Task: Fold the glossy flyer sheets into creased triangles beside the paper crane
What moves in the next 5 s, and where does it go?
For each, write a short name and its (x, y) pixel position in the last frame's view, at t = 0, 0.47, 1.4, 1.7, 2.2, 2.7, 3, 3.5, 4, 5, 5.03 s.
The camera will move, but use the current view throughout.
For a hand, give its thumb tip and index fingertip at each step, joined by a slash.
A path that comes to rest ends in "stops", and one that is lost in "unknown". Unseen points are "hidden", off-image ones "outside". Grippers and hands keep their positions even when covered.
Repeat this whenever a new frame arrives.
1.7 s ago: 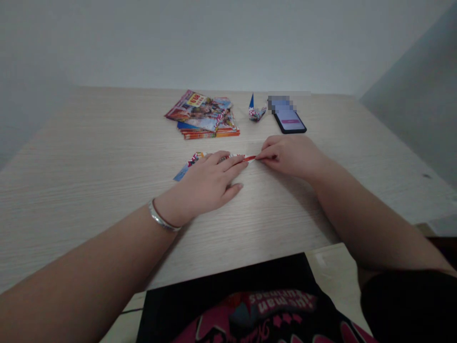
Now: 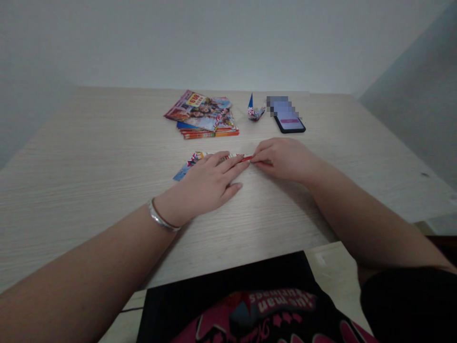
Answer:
glossy folded flyer sheet: (230, 156) (229, 154) (224, 147) (224, 148) (226, 150) (226, 152) (225, 153) (223, 152) (222, 150) (228, 153) (229, 153)
left hand: (243, 184)/(248, 163) (242, 183)/(249, 161) (239, 181)/(246, 161) (237, 180)/(244, 161) (226, 171)/(238, 161) (219, 167)/(237, 161) (219, 166)/(235, 160) (221, 169)/(228, 168) (230, 180)/(228, 169) (213, 175)/(209, 179) (211, 175)/(207, 180)
right hand: (256, 162)/(254, 165) (254, 163)/(255, 166) (252, 162)/(253, 164) (251, 164)/(247, 163) (250, 162)/(242, 157) (240, 163)/(243, 162) (243, 167)/(241, 163) (244, 166)/(242, 168) (245, 165)/(242, 167) (256, 166)/(253, 169) (256, 166)/(254, 169)

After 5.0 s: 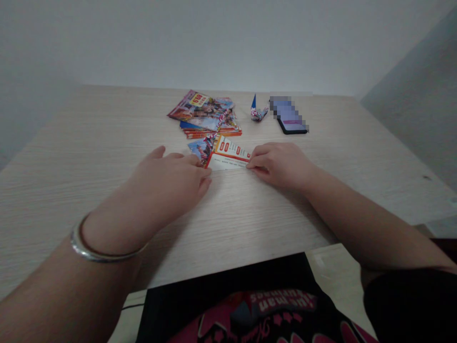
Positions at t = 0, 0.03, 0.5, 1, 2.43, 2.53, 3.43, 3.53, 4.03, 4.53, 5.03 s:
glossy folded flyer sheet: (224, 154) (225, 154) (220, 152) (218, 152) (224, 152) (224, 152) (234, 163) (233, 163) (228, 160) (225, 153) (235, 160)
left hand: (208, 178)/(204, 182) (205, 178)/(202, 183) (227, 185)/(227, 181) (227, 182)/(229, 177) unknown
right hand: (253, 168)/(251, 171) (253, 168)/(251, 171) (247, 172)/(241, 170) (252, 169)/(249, 171) (267, 167)/(261, 172) (266, 168)/(261, 172) (245, 163)/(241, 163) (243, 165)/(242, 164) (253, 163)/(251, 163) (262, 149)/(260, 145) (244, 165)/(244, 166)

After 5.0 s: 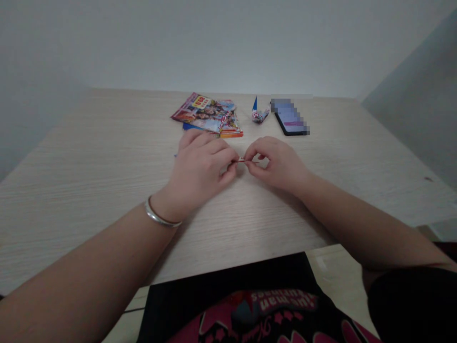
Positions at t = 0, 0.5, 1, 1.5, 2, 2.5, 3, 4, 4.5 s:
glossy folded flyer sheet: (239, 160) (234, 160) (232, 153) (232, 157) (233, 163) (233, 165) (237, 162) (235, 163) (230, 162)
left hand: (234, 163)/(232, 168) (223, 164)/(222, 169) (214, 163)/(212, 167) (218, 159)/(218, 150) (229, 181)/(227, 142) (224, 186)/(223, 143) (225, 181)/(225, 167) (231, 182)/(240, 170) (232, 178)/(231, 160)
right hand: (247, 165)/(247, 165) (256, 168)/(254, 168) (270, 162)/(270, 160) (270, 169)/(270, 169) (251, 170)/(244, 162) (253, 166)/(254, 164) (261, 158)/(262, 157) (252, 184)/(238, 154) (249, 181)/(238, 153)

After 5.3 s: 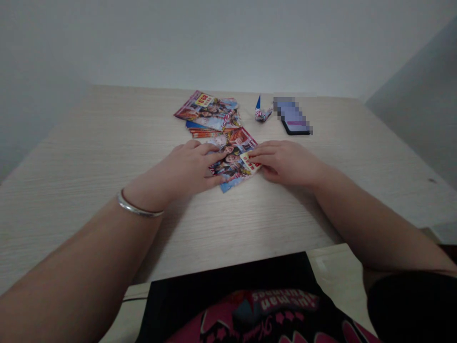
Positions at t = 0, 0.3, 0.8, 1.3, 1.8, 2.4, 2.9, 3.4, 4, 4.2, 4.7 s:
glossy folded flyer sheet: (228, 157) (231, 158) (236, 147) (234, 154) (234, 148) (231, 153) (228, 151) (226, 151) (223, 154) (219, 153) (220, 146)
left hand: (223, 176)/(226, 155) (222, 186)/(227, 155) (221, 158)/(211, 163) (210, 163)/(209, 151) (198, 157)/(209, 149) (222, 178)/(235, 172) (222, 161)/(218, 174) (215, 157)/(214, 160) (220, 167)/(218, 167) (211, 174)/(218, 173) (217, 171)/(227, 159)
right hand: (261, 170)/(246, 165) (260, 167)/(253, 164) (259, 151)/(261, 158) (261, 167)/(255, 154) (268, 165)/(257, 154) (258, 167)/(258, 166) (246, 173)/(249, 172) (246, 166)/(240, 163) (242, 170)/(233, 168) (240, 169)/(233, 168) (244, 160)/(236, 158)

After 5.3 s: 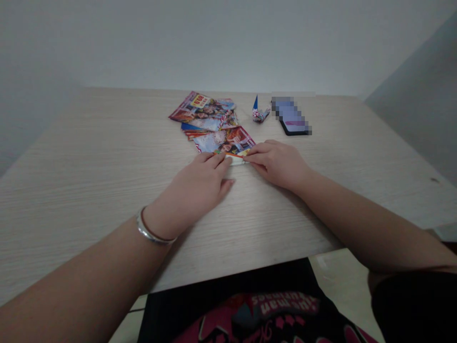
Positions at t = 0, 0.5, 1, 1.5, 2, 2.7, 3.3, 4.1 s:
left hand: (232, 179)/(230, 160) (231, 178)/(230, 162) (230, 177)/(230, 160) (232, 177)/(231, 161) (236, 178)/(235, 164) (238, 180)/(237, 157) stops
right hand: (250, 161)/(240, 161) (251, 162)/(241, 162) (250, 161)/(241, 161) (249, 161)/(242, 163) (260, 159)/(250, 163) (253, 161)/(241, 161) (259, 160)/(251, 161) (254, 161)/(251, 161)

